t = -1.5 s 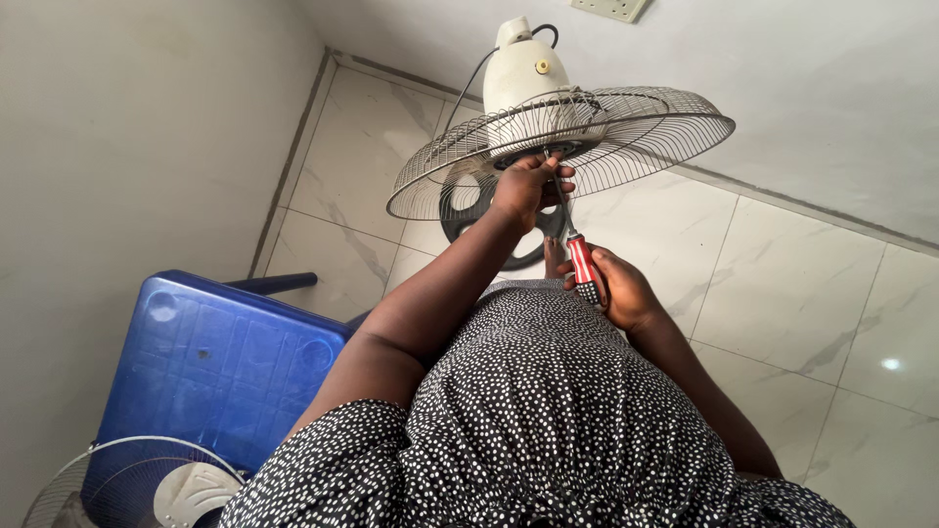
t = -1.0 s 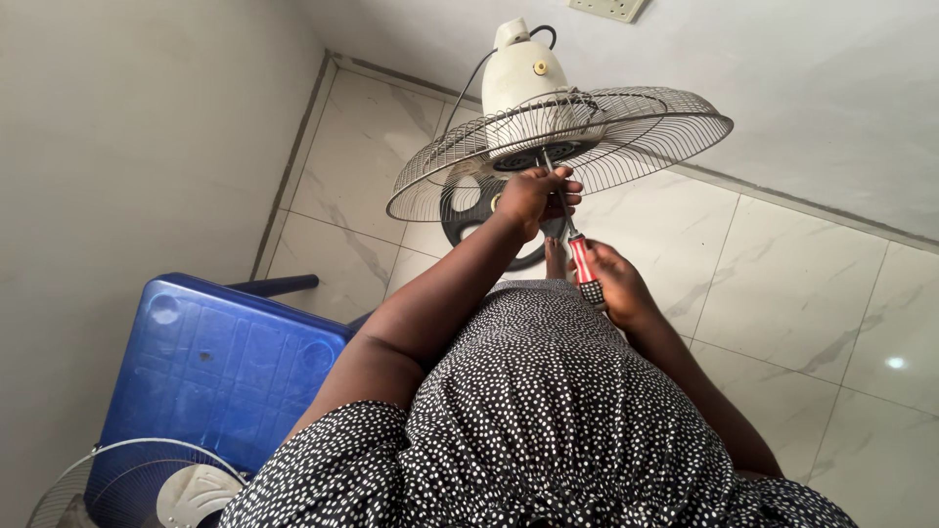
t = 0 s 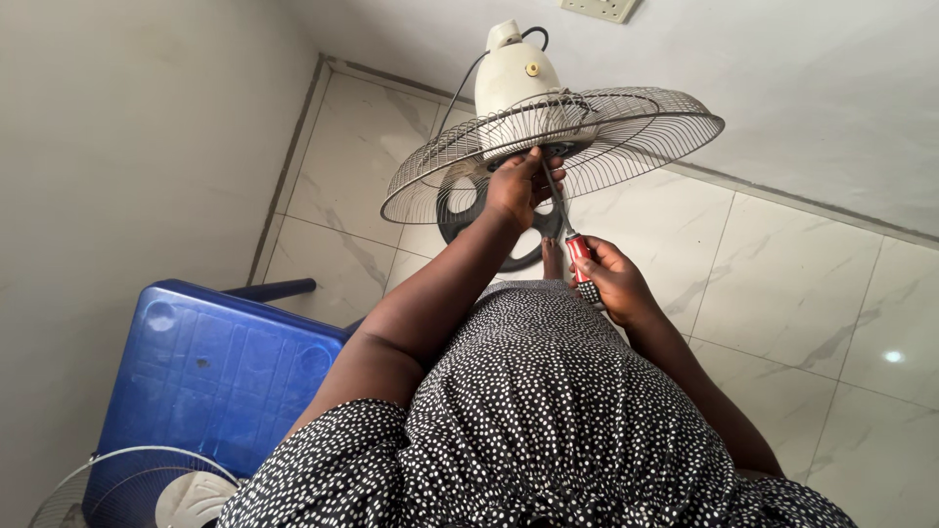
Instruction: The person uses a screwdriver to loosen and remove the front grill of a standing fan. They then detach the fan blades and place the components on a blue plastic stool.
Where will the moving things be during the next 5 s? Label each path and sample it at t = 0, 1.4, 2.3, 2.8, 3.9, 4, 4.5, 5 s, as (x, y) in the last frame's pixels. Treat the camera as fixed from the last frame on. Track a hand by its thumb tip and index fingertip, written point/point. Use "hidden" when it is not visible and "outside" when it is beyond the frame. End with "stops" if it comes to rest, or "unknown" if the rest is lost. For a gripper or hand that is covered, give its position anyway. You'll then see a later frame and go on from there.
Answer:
red-handled screwdriver: (575, 243) (576, 244) (489, 281) (418, 313) (236, 292) (206, 294) (1, 357) outside
small metal screw: hidden hidden (410, 202) (309, 247) (116, 315) (86, 325) (13, 377) hidden
left hand: (535, 148)/(545, 156) (524, 156)/(540, 150) (399, 199)/(411, 193) (290, 246)/(302, 244) (105, 325)/(110, 307) (77, 335)/(79, 319) (12, 386)/(8, 381) (49, 378)/(49, 375)
right hand: (581, 259)/(573, 242) (588, 266)/(583, 246) (501, 307)/(499, 275) (433, 339)/(428, 305) (254, 323)/(247, 296) (222, 322)/(218, 295) (17, 377)/(20, 354) outside/(4, 367)

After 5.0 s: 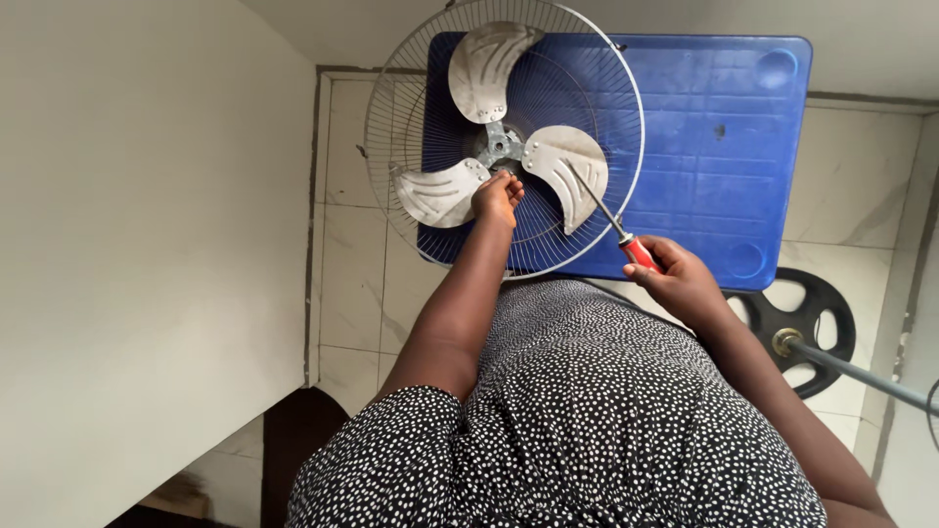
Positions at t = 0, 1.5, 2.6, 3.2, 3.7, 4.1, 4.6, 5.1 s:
red-handled screwdriver: (627, 241) (705, 318) outside outside outside outside outside outside
left hand: (507, 173)/(507, 170) (651, 219)/(669, 211) outside outside outside outside outside outside
right hand: (626, 270)/(631, 247) (693, 346)/(700, 323) outside outside outside outside outside outside

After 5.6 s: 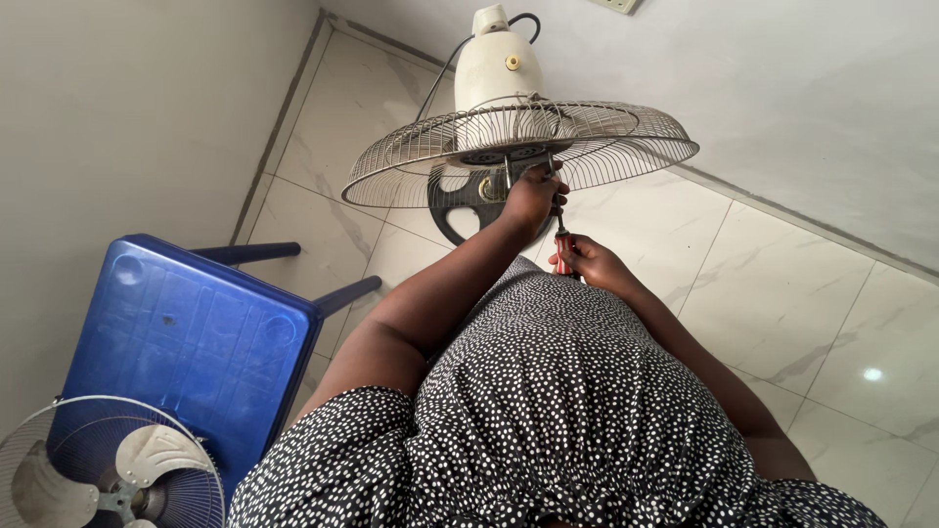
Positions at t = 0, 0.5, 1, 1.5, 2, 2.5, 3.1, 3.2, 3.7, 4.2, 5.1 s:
red-handled screwdriver: (562, 235) (562, 234) (561, 233) (561, 235) (569, 232) (567, 218) (573, 218) (570, 221) (578, 222) (580, 224) (583, 229)
left hand: (556, 179)/(562, 165) (557, 177)/(562, 165) (555, 174)/(561, 162) (560, 174)/(560, 162) (562, 173)/(562, 174) (552, 158)/(555, 156) (559, 160)/(559, 149) (558, 160)/(561, 152) (552, 158)/(557, 148) (556, 155)/(560, 149) (565, 158)/(575, 159)
right hand: (561, 250)/(555, 249) (565, 246)/(554, 243) (565, 245)/(553, 240) (568, 245)/(555, 244) (569, 246)/(567, 235) (598, 245)/(566, 247) (603, 248)/(579, 246) (588, 257)/(576, 250) (616, 247)/(583, 249) (578, 265)/(599, 241) (611, 243)/(577, 247)

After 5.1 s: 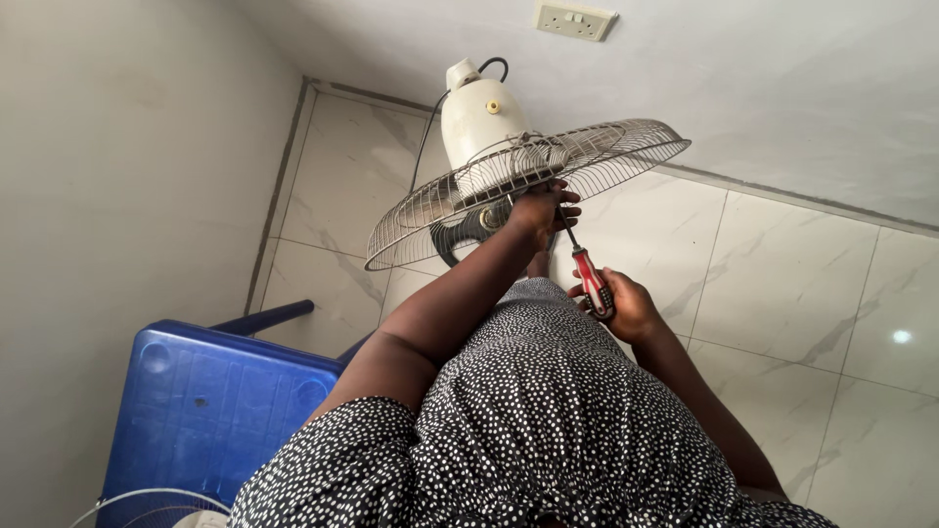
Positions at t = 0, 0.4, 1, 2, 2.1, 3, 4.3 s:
right hand: (609, 266)/(576, 272) (583, 272)/(586, 263) (582, 260)/(560, 274) (579, 269)/(563, 275) (580, 271)/(557, 274) (574, 273)/(574, 263) (580, 258)/(556, 264)

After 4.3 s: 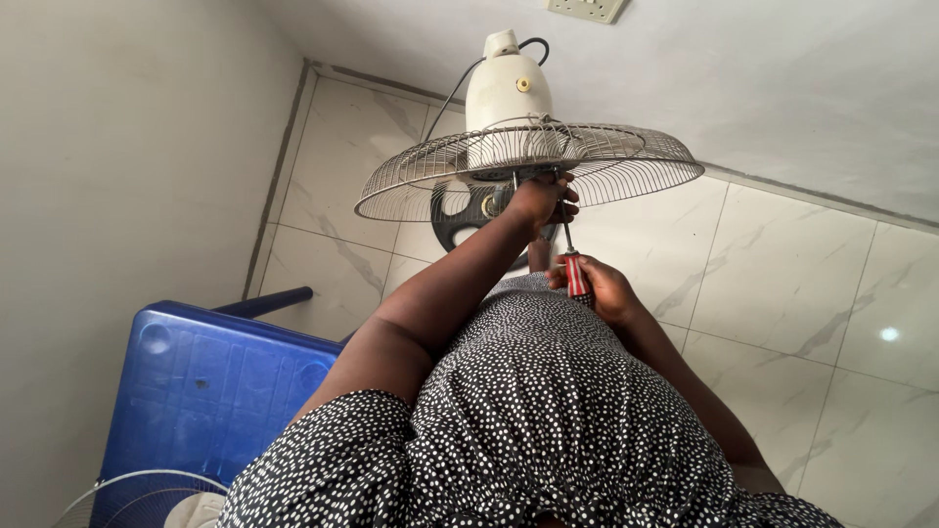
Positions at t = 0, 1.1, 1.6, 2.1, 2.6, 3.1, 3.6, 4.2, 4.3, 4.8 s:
right hand: (585, 258)/(560, 262) (586, 251)/(570, 247) (587, 256)/(561, 254) (572, 251)/(551, 256) (575, 255)/(562, 258) (563, 266)/(573, 255) (581, 259)/(568, 250) (592, 257)/(563, 255) (590, 258)/(562, 256) (565, 268)/(560, 262)

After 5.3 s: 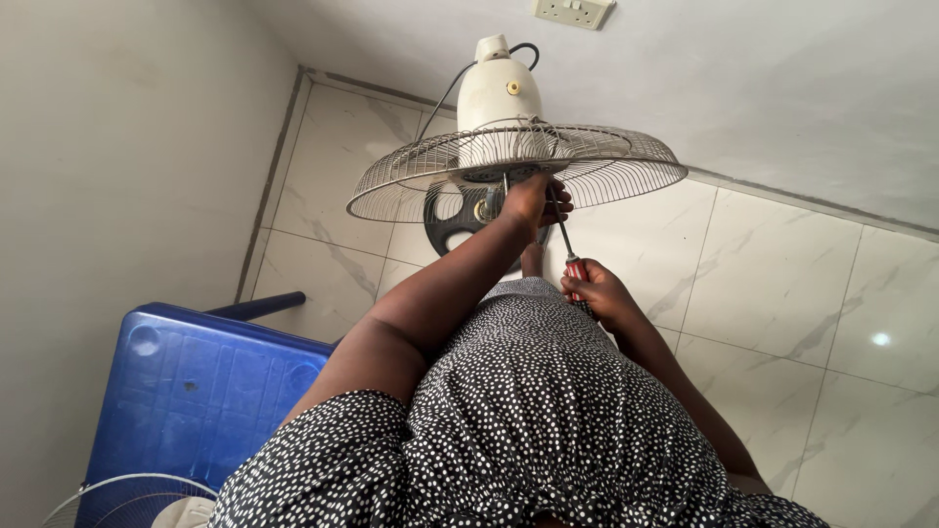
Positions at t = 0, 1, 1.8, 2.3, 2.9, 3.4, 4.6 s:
red-handled screwdriver: (572, 260) (562, 269) (481, 278) (371, 270) (155, 305) outside (15, 361)
small metal screw: hidden hidden (444, 310) (351, 305) (146, 352) outside (43, 372)
left hand: (548, 174)/(561, 189) (492, 203)/(508, 213) (443, 306)/(448, 319) (360, 297)/(374, 308) (156, 346)/(163, 331) outside/(3, 400) (66, 365)/(74, 356)
right hand: (565, 279)/(564, 273) (551, 295)/(555, 286) (459, 308)/(462, 292) (364, 304)/(360, 290) (162, 340)/(161, 325) outside (31, 379)/(28, 374)

